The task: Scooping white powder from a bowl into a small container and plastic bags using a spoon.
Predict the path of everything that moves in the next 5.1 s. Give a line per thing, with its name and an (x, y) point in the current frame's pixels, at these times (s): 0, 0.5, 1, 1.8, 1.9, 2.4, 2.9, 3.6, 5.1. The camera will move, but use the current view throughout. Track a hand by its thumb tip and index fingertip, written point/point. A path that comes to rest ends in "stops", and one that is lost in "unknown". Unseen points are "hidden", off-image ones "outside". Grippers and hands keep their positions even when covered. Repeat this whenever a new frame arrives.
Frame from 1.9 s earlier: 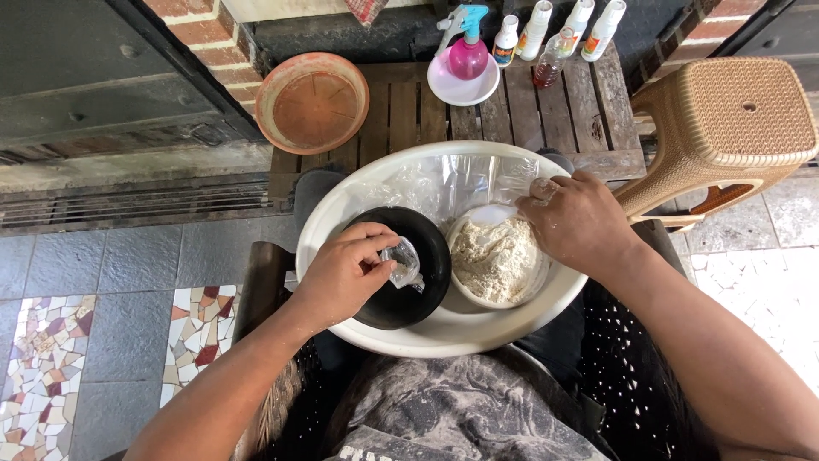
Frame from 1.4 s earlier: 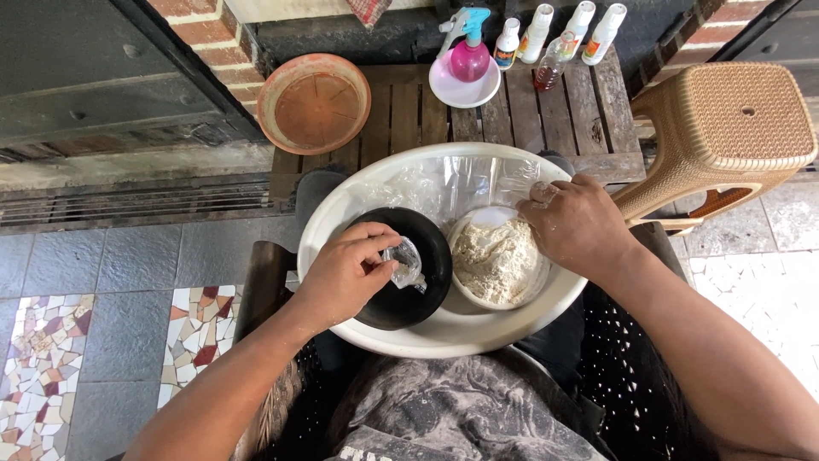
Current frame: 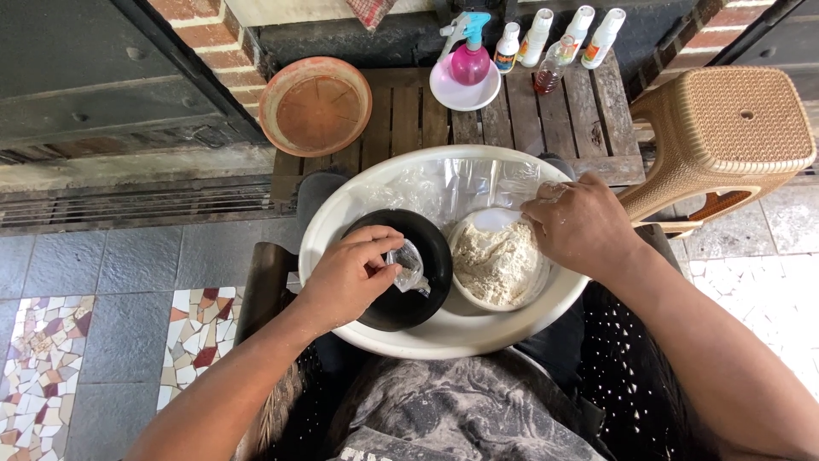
small clear plastic bag: (407, 266) (408, 267) (409, 268) (428, 283) (430, 284) (431, 274) (432, 273) (426, 270) (421, 271)
white plastic spoon: (504, 218) (503, 218) (509, 217) (459, 265) (458, 265) (440, 274) (440, 274) (468, 247) (504, 218)
left hand: (395, 269)/(405, 246) (394, 270)/(404, 245) (395, 271)/(405, 246) (422, 283)/(429, 255) (424, 284)/(432, 254) (423, 280)/(432, 252) (418, 280)/(424, 262) (411, 266)/(420, 249) (404, 271)/(416, 249)
right hand: (536, 216)/(538, 220) (530, 216)/(531, 224) (538, 214)/(545, 224) (489, 258)/(497, 269) (490, 258)/(498, 272) (458, 286)/(460, 287) (461, 278)/(465, 280) (501, 251)/(504, 257) (533, 216)/(540, 226)

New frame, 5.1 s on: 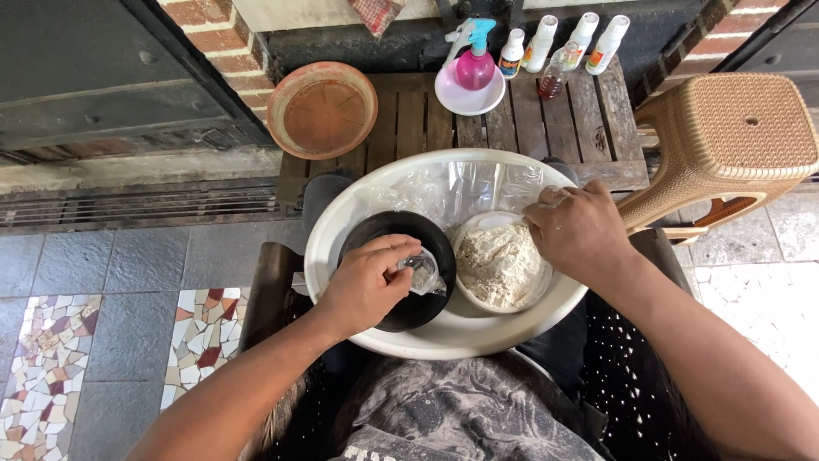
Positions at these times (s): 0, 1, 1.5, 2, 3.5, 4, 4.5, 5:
small clear plastic bag: (424, 271) (424, 271) (424, 271) (428, 273) (434, 275) (428, 271) (439, 264) (438, 263)
white plastic spoon: (507, 220) (506, 221) (508, 218) (501, 231) (444, 274) (452, 304) (473, 325) (477, 327)
left hand: (407, 271)/(419, 249) (403, 271)/(419, 249) (405, 271)/(419, 250) (411, 276)/(423, 248) (420, 284)/(432, 256) (408, 273)/(424, 251) (414, 294)/(410, 228) (427, 280)/(422, 274)
right hand: (536, 218)/(542, 229) (536, 218)/(543, 231) (541, 215)/(543, 226) (536, 229)/(528, 229) (465, 281)/(470, 283) (459, 285)/(453, 269) (463, 279)/(458, 273) (470, 275)/(462, 271)

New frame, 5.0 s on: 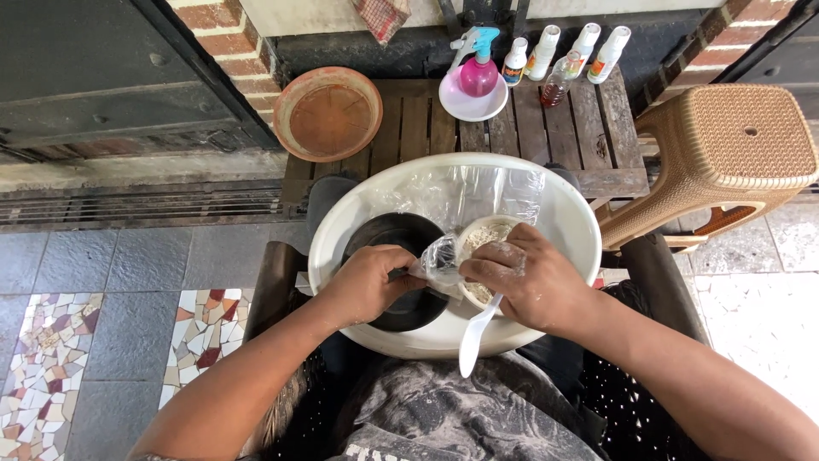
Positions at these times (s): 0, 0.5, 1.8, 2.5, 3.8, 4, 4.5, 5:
small clear plastic bag: (440, 264) (437, 273) (429, 278) (427, 272) (427, 273) (427, 272) (426, 268) (421, 262)
white plastic spoon: (479, 327) (473, 274) (432, 305) (428, 312) (501, 224) stops
left hand: (429, 281)/(424, 275) (425, 275)/(424, 275) (410, 270)/(407, 269) (407, 271)/(423, 260) (410, 267)/(419, 256) (411, 269)/(418, 256) (412, 273)/(416, 252) (409, 272)/(412, 248)
right hand: (472, 276)/(464, 271) (472, 286)/(468, 272) (451, 299)/(434, 283) (447, 288)/(445, 283) (518, 223)/(524, 225) (525, 219)/(526, 220) (527, 221)/(532, 227) (522, 224)/(532, 232)

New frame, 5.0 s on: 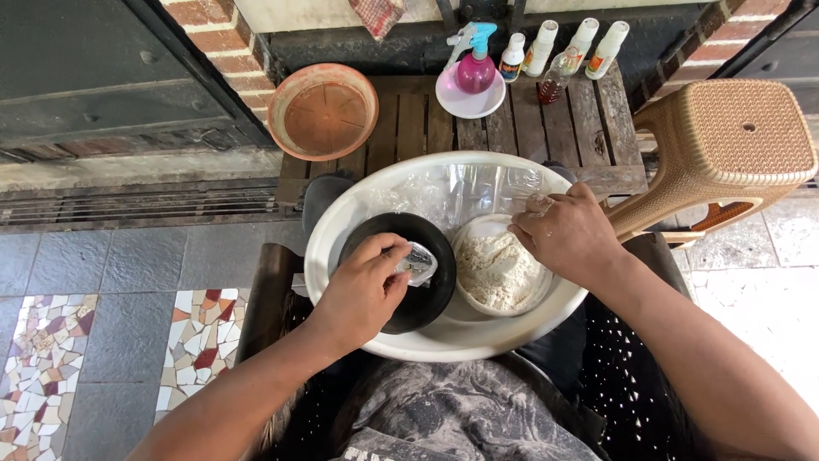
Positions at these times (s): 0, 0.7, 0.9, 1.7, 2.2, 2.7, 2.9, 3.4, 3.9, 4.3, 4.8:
small clear plastic bag: (418, 264) (424, 266) (426, 266) (429, 265) (430, 269) (439, 277) (438, 274) (420, 265) stops
white plastic spoon: (499, 227) (499, 227) (500, 227) (502, 226) (496, 238) (451, 266) (447, 271) (503, 229) (506, 231) (506, 229) (516, 227)
left hand: (407, 273)/(409, 249) (415, 277)/(418, 249) (418, 277)/(419, 248) (420, 277)/(422, 248) (418, 280)/(426, 251) (431, 287)/(441, 256) (432, 287)/(438, 257) (405, 274)/(410, 245) stops
right hand: (520, 224)/(531, 231) (520, 225)/(527, 228) (518, 222)/(525, 226) (522, 220)/(531, 225) (521, 230)/(520, 232) (474, 264)/(480, 266) (466, 283)/(465, 274) (515, 227)/(526, 234) (525, 221)/(537, 232) (523, 229)/(535, 237) (536, 223)/(552, 238)

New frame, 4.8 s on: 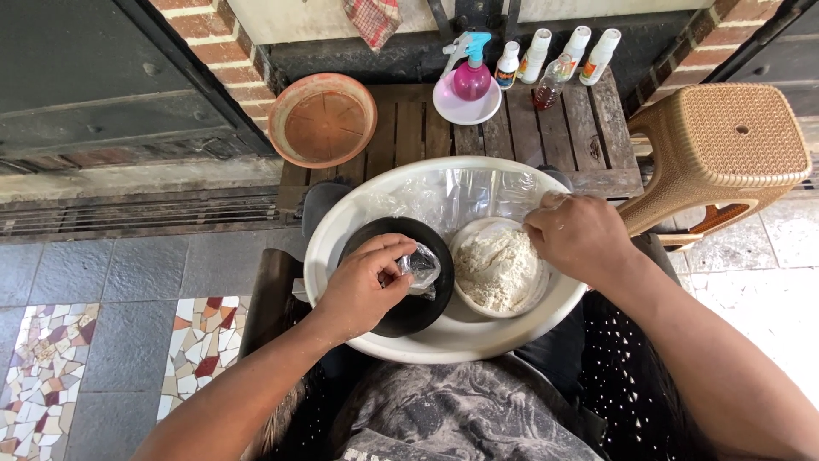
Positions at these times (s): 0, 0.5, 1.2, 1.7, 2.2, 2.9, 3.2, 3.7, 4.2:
small clear plastic bag: (421, 268) (420, 267) (420, 268) (417, 263) (430, 260) (434, 265) (438, 271) (432, 266) (425, 264)
white plastic spoon: (513, 229) (508, 229) (503, 227) (503, 225) (504, 225) (496, 233) (469, 254) (461, 250) (501, 229)
left hand: (406, 278)/(413, 252) (404, 278)/(410, 249) (404, 281)/(413, 250) (406, 276)/(411, 247) (420, 274)/(426, 245) (424, 274)/(429, 246) (435, 278)/(438, 247) (428, 277)/(430, 244) (416, 271)/(416, 240)
right hand: (533, 225)/(549, 239) (529, 230)/(545, 242) (526, 224)/(534, 232) (527, 223)/(535, 230) (526, 221)/(537, 233) (526, 230)/(525, 236) (497, 253)/(499, 252) (495, 255)/(501, 258) (514, 226)/(527, 235)

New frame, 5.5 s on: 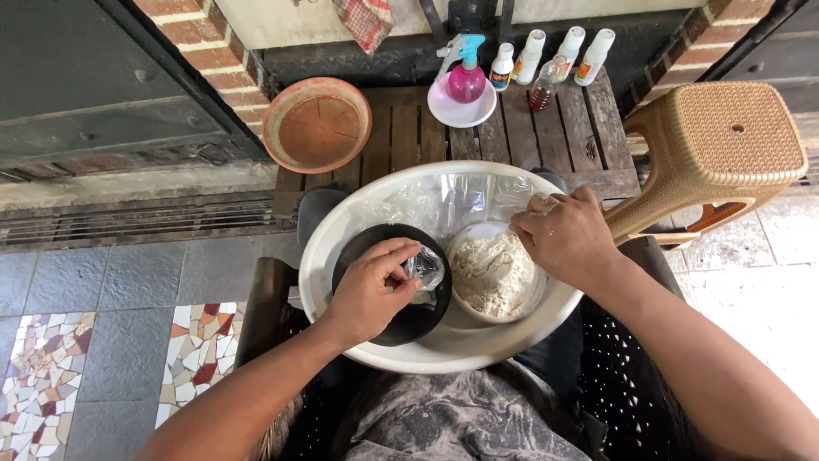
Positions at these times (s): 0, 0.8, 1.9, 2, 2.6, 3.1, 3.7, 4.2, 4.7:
small clear plastic bag: (425, 271) (427, 272) (431, 276) (426, 274) (414, 259) (413, 256) (412, 257) (406, 261) (420, 265)
white plastic spoon: (498, 230) (497, 231) (447, 267) (463, 254) (503, 232) stops
left hand: (414, 282)/(417, 249) (416, 285)/(421, 252) (427, 290)/(431, 254) (417, 283)/(422, 250) (400, 275)/(404, 240) (398, 270)/(402, 236) (397, 270)/(401, 235) (395, 278)/(400, 244) (410, 281)/(417, 248)
right hand: (517, 225)/(523, 232) (521, 228)/(523, 229) (485, 267)/(486, 273) (498, 254)/(509, 263) (523, 231)/(528, 239) (521, 238)/(529, 247) (521, 232)/(526, 239) (519, 234)/(522, 239) (524, 230)/(523, 233)

